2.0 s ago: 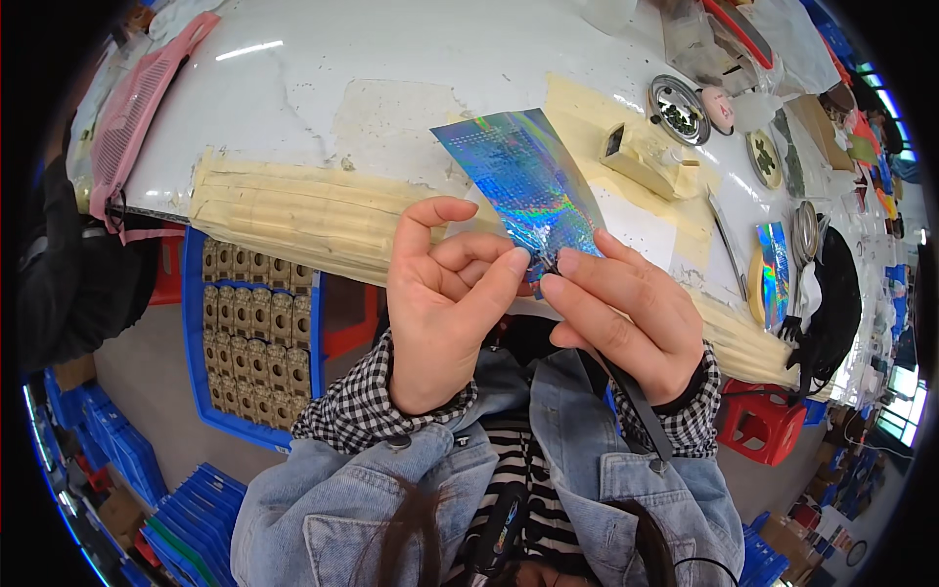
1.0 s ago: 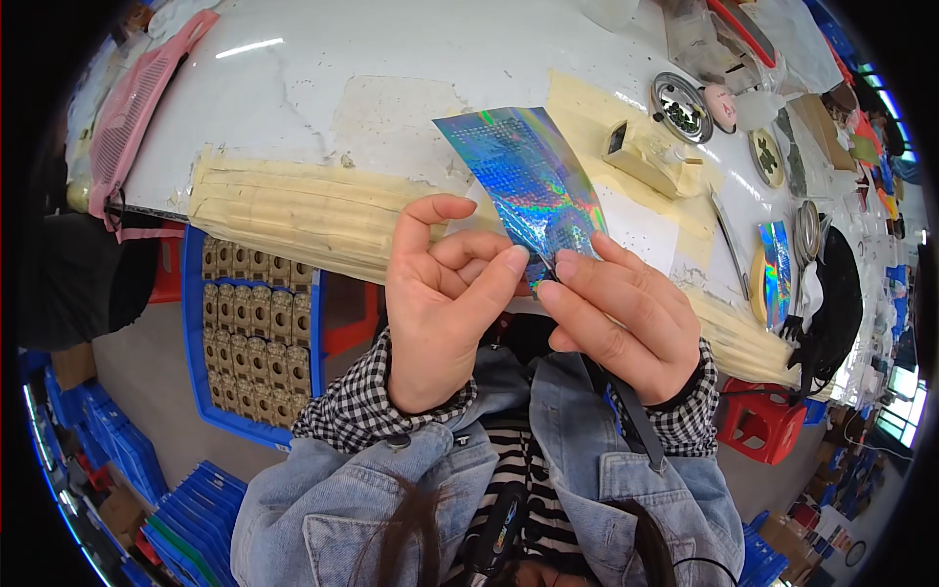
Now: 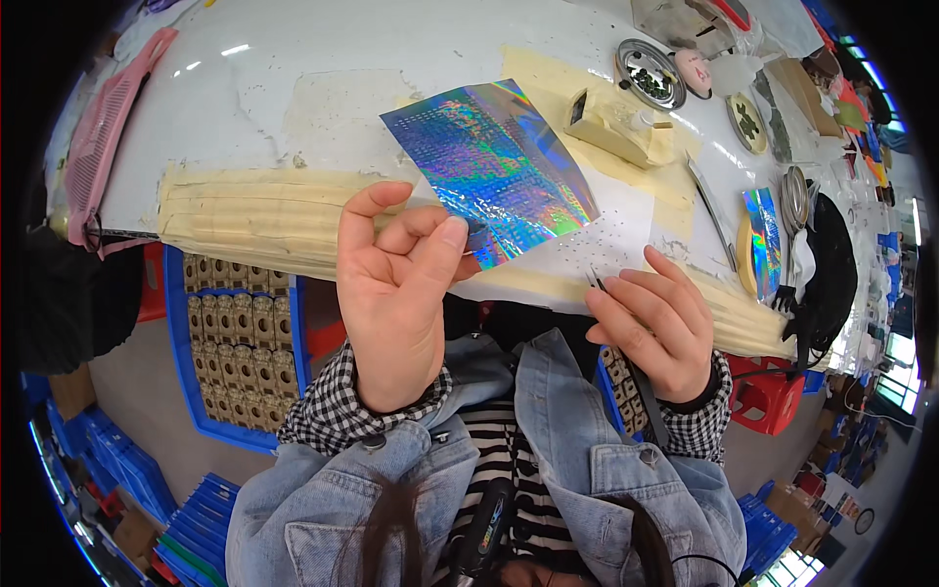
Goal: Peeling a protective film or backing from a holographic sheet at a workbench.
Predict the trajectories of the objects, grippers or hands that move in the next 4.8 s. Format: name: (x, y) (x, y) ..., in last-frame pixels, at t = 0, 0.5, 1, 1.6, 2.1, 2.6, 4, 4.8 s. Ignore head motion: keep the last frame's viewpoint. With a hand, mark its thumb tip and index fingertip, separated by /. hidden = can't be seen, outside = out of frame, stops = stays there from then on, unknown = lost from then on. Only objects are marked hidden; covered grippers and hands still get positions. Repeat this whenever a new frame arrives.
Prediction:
black tweezers: (635, 367) (584, 362) (580, 353) (577, 357) (581, 357) (638, 327) (576, 358) (570, 361)
left hand: (441, 230)/(403, 181) (459, 237)/(415, 182) unknown
right hand: (591, 328)/(596, 296) (518, 323)/(515, 273) (513, 316)/(506, 265) (512, 320)/(505, 272) (514, 322)/(507, 274) (593, 282)/(595, 248) (512, 314)/(505, 272) (521, 312)/(507, 272)

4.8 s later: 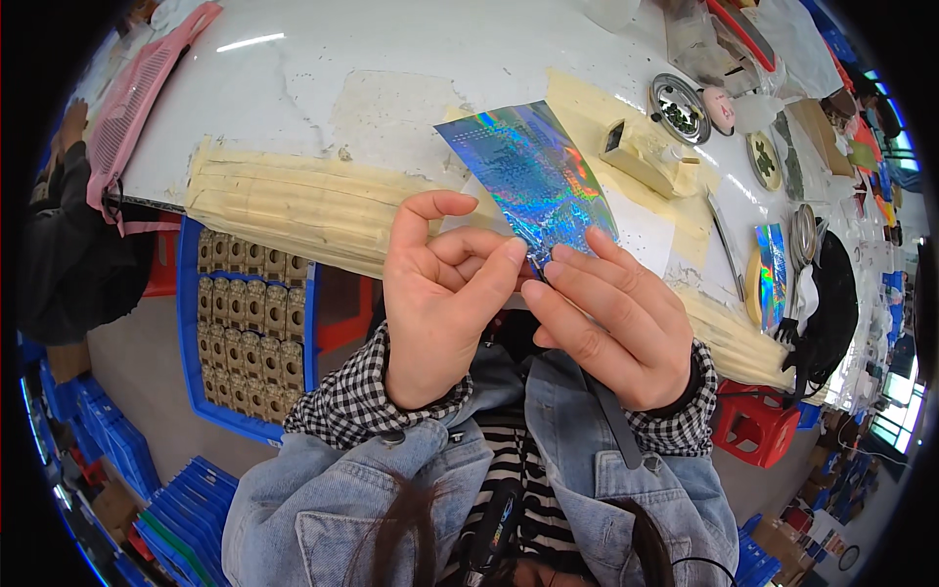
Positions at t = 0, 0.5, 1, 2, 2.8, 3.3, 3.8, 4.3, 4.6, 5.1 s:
black tweezers: (591, 370) (664, 345) (639, 329) (666, 338) (590, 361) (591, 361) (587, 365) (592, 364) (677, 341) (664, 339)
right hand: (548, 321)/(542, 282) (606, 306)/(616, 264) (605, 290)/(607, 255) (611, 302)/(627, 260) (544, 317)/(532, 278) (550, 317)/(535, 278) (554, 319)/(535, 279) (554, 320)/(531, 285) (628, 301)/(637, 266) (631, 302)/(633, 266)

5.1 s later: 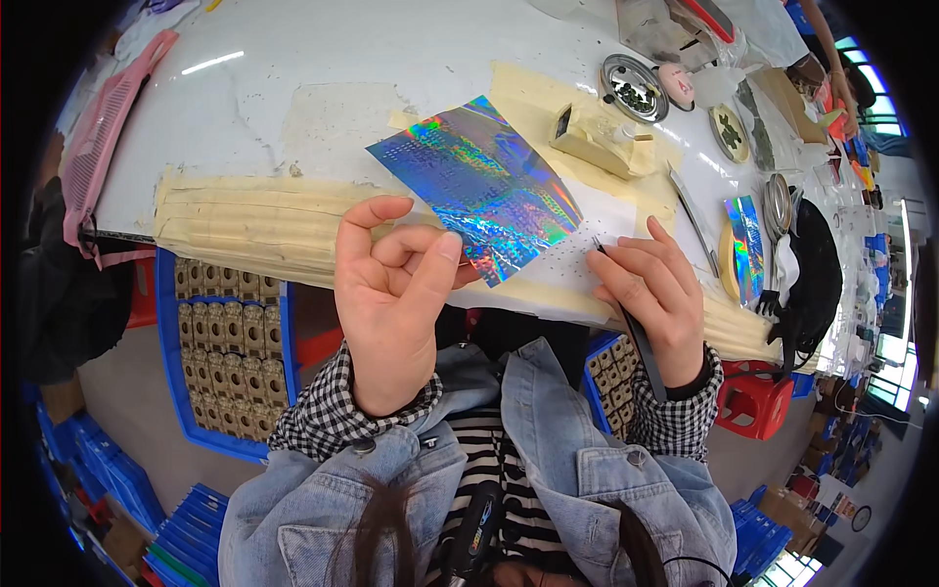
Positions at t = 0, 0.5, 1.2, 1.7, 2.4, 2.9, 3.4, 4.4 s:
black tweezers: (635, 324) (655, 328) (556, 354) (558, 354) (560, 357) (623, 324) (616, 316) (570, 355)
left hand: (443, 243)/(403, 197) (446, 247)/(404, 198) (459, 253)/(408, 198) (459, 253)/(409, 200) (458, 254)/(410, 199) (436, 234)/(392, 198) (437, 235)/(392, 199) (452, 246)/(404, 198)
right hand: (599, 290)/(596, 253) (601, 296)/(612, 254) (503, 318)/(489, 275) (500, 321)/(486, 271) (505, 318)/(489, 279) (584, 285)/(581, 252) (577, 280)/(573, 243) (508, 327)/(499, 280)

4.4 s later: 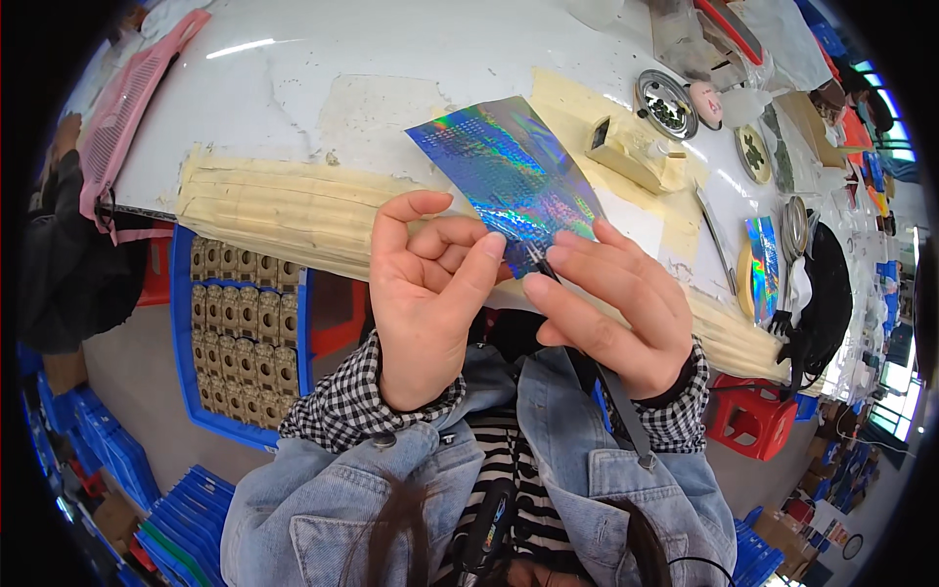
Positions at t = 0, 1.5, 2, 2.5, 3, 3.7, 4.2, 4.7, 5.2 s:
black tweezers: (599, 360) (586, 355) (606, 366) (635, 328) (630, 326) (630, 354) (576, 354) stops
left hand: (489, 246)/(443, 194) (494, 252)/(448, 196) (491, 248)/(444, 195) (464, 237)/(432, 192) (477, 233)/(430, 191) (484, 240)/(441, 191) (488, 248)/(445, 194) (493, 253)/(448, 195) (494, 254)/(450, 196)
right hand: (539, 329)/(536, 283) (528, 316)/(524, 267) (546, 323)/(547, 274) (599, 289)/(599, 255) (596, 291)/(597, 255) (567, 330)/(581, 265) (523, 320)/(517, 275) (524, 314)/(518, 268) (525, 314)/(517, 265)

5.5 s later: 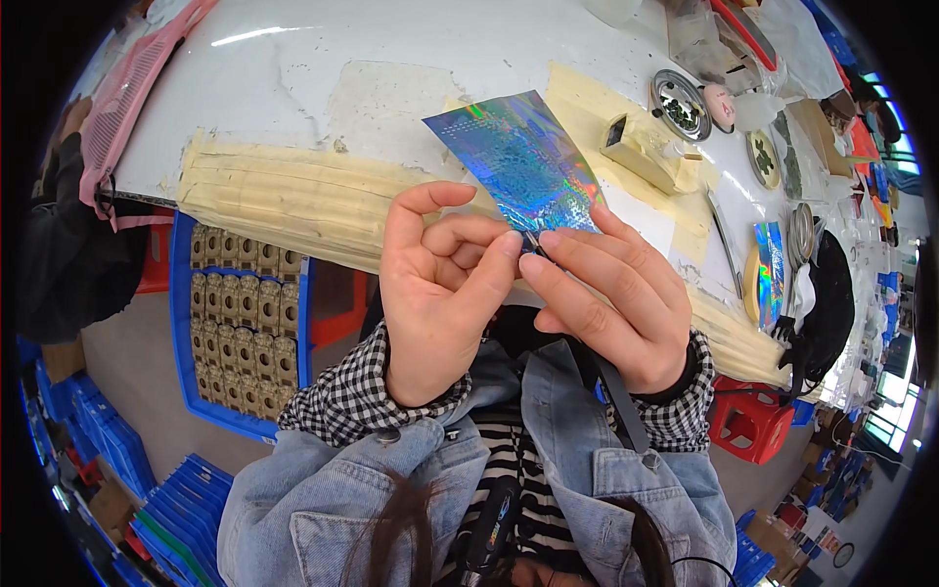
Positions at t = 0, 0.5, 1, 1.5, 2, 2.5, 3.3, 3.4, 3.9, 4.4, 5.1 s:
black tweezers: (596, 352) (590, 353) (666, 336) (650, 324) (683, 326) (618, 341) (619, 336) (620, 336) (606, 345) (622, 337) (647, 326)
right hand: (538, 308)/(534, 258) (542, 307)/(534, 263) (616, 298)/(624, 254) (617, 282)/(619, 243) (627, 291)/(645, 243) (551, 314)/(546, 257) (549, 311)/(542, 251) (550, 311)/(543, 250) (546, 304)/(538, 258) (550, 309)/(545, 254) (612, 283)/(612, 246)

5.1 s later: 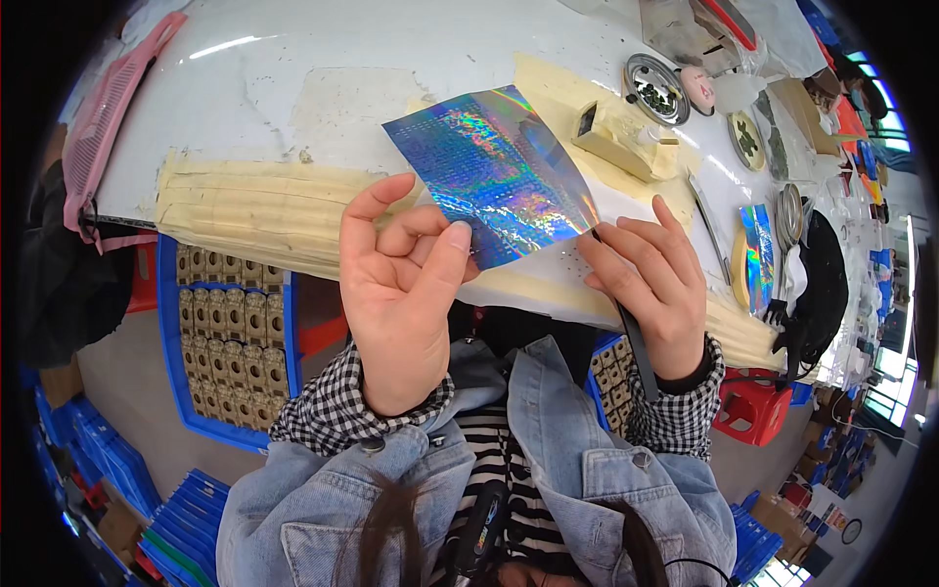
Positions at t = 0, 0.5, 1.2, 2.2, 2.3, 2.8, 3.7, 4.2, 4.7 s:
blue holographic sticker sheet: (490, 175) (491, 175) (495, 176) (677, 291) stops
black tweezers: (629, 320) (622, 318) (725, 315) (698, 407) (687, 402) (683, 402) (678, 409) (675, 408) (666, 414)
left hand: (458, 231)/(406, 177) (440, 233)/(404, 176) (439, 235)/(401, 171) (633, 327)/(628, 276) (628, 332)/(624, 277) (628, 334)/(607, 295) stops
right hand: (592, 277)/(589, 240) (587, 278)/(585, 239) (686, 277)/(702, 232) (661, 380)/(692, 350) (647, 380)/(680, 347) (643, 384)/(661, 345) (637, 382)/(655, 345) (637, 383)/(654, 347) (630, 381)/(652, 349)

